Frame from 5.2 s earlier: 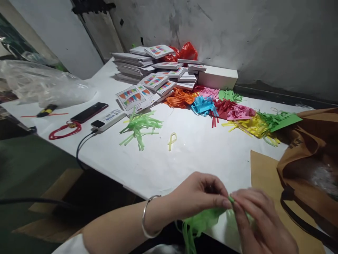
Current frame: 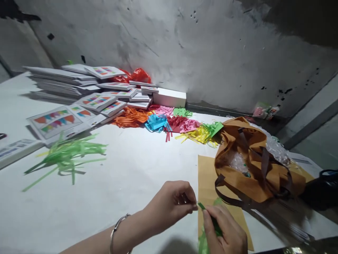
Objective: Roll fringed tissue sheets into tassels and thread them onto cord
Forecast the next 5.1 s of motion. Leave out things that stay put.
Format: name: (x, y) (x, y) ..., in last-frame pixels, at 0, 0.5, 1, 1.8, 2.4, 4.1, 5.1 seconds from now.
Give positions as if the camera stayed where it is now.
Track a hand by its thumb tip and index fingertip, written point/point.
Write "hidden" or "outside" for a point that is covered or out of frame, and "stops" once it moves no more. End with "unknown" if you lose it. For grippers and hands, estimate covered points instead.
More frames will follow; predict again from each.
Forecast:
green tissue tassel: (209, 227) (194, 238) (184, 246) (180, 235) (178, 234) hidden (109, 136)
left hand: (197, 210)/(193, 208) (178, 229)/(173, 223) (168, 240)/(162, 239) (166, 222)/(166, 227) (165, 222)/(163, 228) unknown
right hand: (206, 213)/(203, 214) (190, 225)/(184, 231) (177, 235)/(172, 246) (173, 227)/(169, 237) (173, 223)/(167, 231) (184, 189)/(180, 179) (194, 143)/(196, 141)

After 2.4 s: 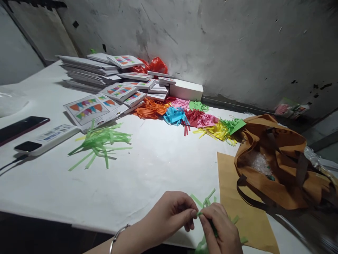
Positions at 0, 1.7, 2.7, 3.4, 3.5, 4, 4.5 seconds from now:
green tissue tassel: (207, 226) hidden (120, 137) stops
right hand: (205, 216)/(199, 223) (209, 184)/(205, 174) (211, 138)/(214, 136) (224, 138)/(223, 140) (224, 139)/(223, 140) (219, 134)/(212, 127) (218, 132)/(218, 135)

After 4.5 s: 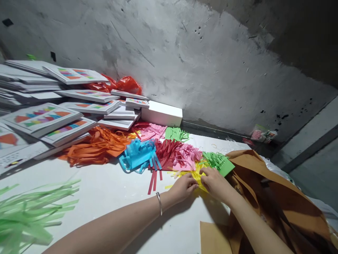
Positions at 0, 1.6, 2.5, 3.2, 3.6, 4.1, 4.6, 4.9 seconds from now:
stack of yellow fringed tissue: (201, 174) (213, 168) stops
left hand: (198, 186)/(199, 190) outside outside unknown
right hand: (203, 182)/(203, 187) outside outside outside unknown

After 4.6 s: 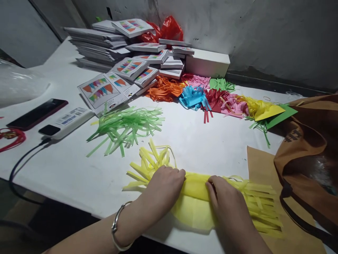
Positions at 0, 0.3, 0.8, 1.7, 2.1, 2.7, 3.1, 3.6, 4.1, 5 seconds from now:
left hand: (177, 179)/(178, 186) (178, 176)/(178, 182) (187, 187)/(188, 187) (179, 174)/(175, 180) (183, 182)/(183, 183) (181, 187)/(180, 192) (183, 179)/(181, 184) (187, 184)/(186, 188) (185, 192)/(186, 195) (183, 185)/(181, 191)
right hand: (209, 183)/(209, 190) (212, 182)/(208, 180) (203, 195)/(196, 191) (208, 180)/(209, 189) (198, 189)/(194, 194) (210, 200)/(201, 197) (211, 191)/(211, 199) (210, 196)/(202, 194) (214, 213)/(202, 200) (210, 190)/(209, 199)

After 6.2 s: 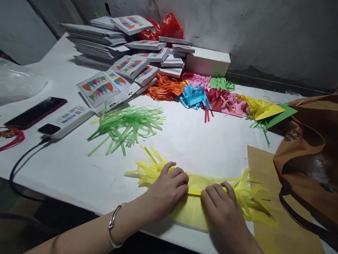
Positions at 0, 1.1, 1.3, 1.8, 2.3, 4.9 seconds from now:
yellow fringed tissue sheet: (195, 188) (199, 183) (195, 180) (255, 179) (292, 234) hidden
yellow fringed tissue sheet: (191, 213) (191, 213) (191, 213) (202, 196) (183, 164) (183, 164)
left hand: (186, 187)/(186, 194) (193, 191)/(189, 196) (193, 188)/(189, 194) (189, 194)/(195, 184) (224, 226)/(237, 219) (328, 179)/(313, 175)
right hand: (210, 199)/(201, 200) (206, 194)/(202, 201) (204, 190)/(199, 197) (297, 194)/(296, 191) outside unknown

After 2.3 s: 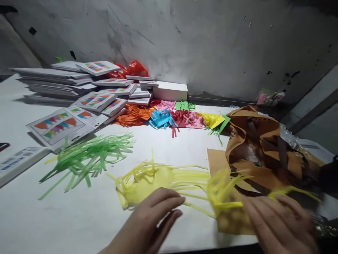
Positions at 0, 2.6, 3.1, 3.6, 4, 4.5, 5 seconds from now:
yellow fringed tissue sheet: (235, 205) hidden (219, 207) (201, 214) (197, 218) (196, 218) (191, 221)
left hand: (175, 207)/(186, 200) (250, 159)/(245, 159) (230, 204)/(222, 200) (193, 212)/(188, 209) (189, 225)/(182, 216) (177, 215)/(180, 214) (158, 215)/(167, 218)

